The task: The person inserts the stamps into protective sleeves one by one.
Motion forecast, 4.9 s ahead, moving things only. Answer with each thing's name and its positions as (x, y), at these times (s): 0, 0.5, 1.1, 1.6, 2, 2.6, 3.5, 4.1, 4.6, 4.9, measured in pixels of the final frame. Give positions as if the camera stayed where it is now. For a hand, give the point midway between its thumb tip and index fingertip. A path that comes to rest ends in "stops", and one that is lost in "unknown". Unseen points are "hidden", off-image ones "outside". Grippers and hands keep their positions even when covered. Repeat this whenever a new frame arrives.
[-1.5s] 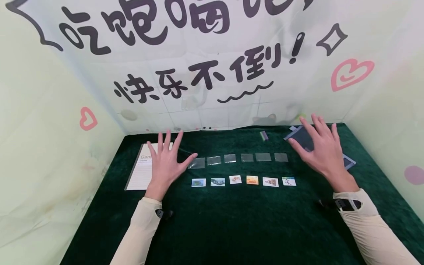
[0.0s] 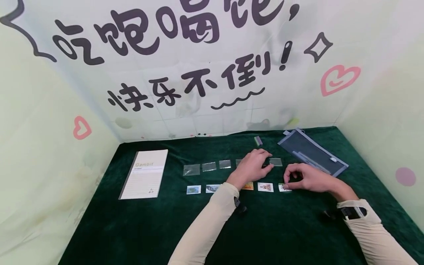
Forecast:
white and green stamp: (284, 188) (285, 181) (277, 176) (260, 172) (249, 172) (246, 174) (246, 176) stops
clear plastic stamp sleeve: (276, 162) (276, 163) (262, 164) (247, 167) (238, 170) (235, 177) (235, 179) stops
left hand: (274, 161) (275, 161) (264, 161) (246, 165) (237, 171) (234, 178) stops
right hand: (287, 185) (288, 177) (281, 172) (265, 169) (254, 171) (251, 174) (251, 176) stops

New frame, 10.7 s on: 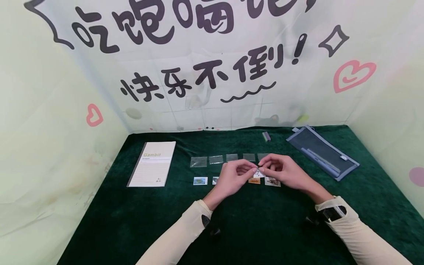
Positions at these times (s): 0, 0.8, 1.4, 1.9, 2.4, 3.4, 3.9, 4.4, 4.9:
white and green stamp: (258, 173) (290, 175) stops
clear plastic stamp sleeve: (258, 172) (289, 174) stops
white stamp with dark red picture: (272, 182) (272, 182) (272, 182) (272, 182) (271, 182) (256, 168) (252, 173) (253, 171) (251, 175)
clear plastic stamp sleeve: (264, 156) (264, 156) (264, 156) (264, 156) (266, 157) (247, 165) (238, 174) stops
left hand: (258, 169) (287, 171) (286, 170) (270, 159) (267, 156) (250, 163) (237, 175) stops
right hand: (262, 168) (293, 170) (292, 170) (277, 179) (277, 182) (261, 167) (253, 173) (256, 171) (253, 176)

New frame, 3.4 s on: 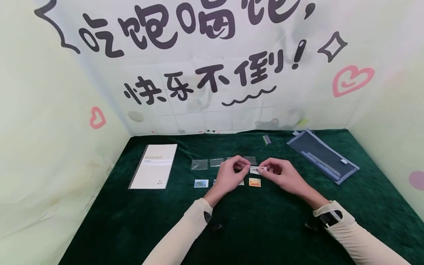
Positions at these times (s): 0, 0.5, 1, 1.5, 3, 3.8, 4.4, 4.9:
white stamp with dark red picture: (256, 170) (252, 175) (254, 173) (251, 177) (249, 181) (249, 183) stops
clear plastic stamp sleeve: (248, 167) (239, 176) (240, 179) (240, 178) (241, 178) stops
left hand: (251, 165) (238, 177) (238, 179) (238, 179) (241, 181) stops
right hand: (261, 170) (254, 175) (257, 173) (254, 178) (252, 184) stops

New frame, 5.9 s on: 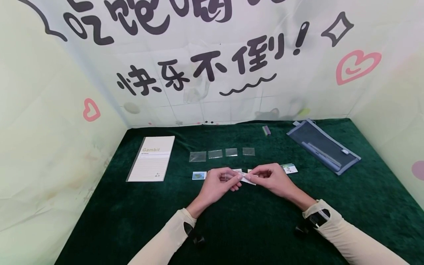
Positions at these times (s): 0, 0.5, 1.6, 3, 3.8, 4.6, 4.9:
white stamp with dark red picture: (247, 178) (247, 178) (243, 174) (241, 175) (240, 175) (256, 169) (266, 169)
clear plastic stamp sleeve: (240, 174) (240, 175) (241, 174) (240, 175) (240, 175) (255, 168) (265, 168)
left hand: (242, 177) (243, 178) (242, 178) (243, 178) (245, 179) (256, 167) (265, 167)
right hand: (250, 177) (250, 178) (251, 175) (250, 175) (249, 177) (261, 167) (270, 166)

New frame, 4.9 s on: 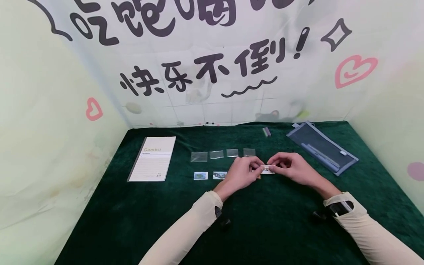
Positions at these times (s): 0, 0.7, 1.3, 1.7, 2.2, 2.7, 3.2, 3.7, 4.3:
orange stamp: (259, 176) (259, 176) (259, 176) (259, 176) (254, 174) (256, 170) (254, 171) (244, 174) (243, 172)
clear plastic stamp sleeve: (249, 152) (249, 152) (249, 152) (249, 152) (250, 152) (250, 152) (249, 159) (235, 174) (234, 173)
left hand: (266, 167) (270, 168) (266, 164) (254, 154) (253, 149) (252, 152) (250, 157) (235, 172) (231, 174)
right hand: (271, 166) (275, 168) (274, 168) (260, 171) (256, 173) (257, 169) (254, 169) (246, 170) (248, 171)

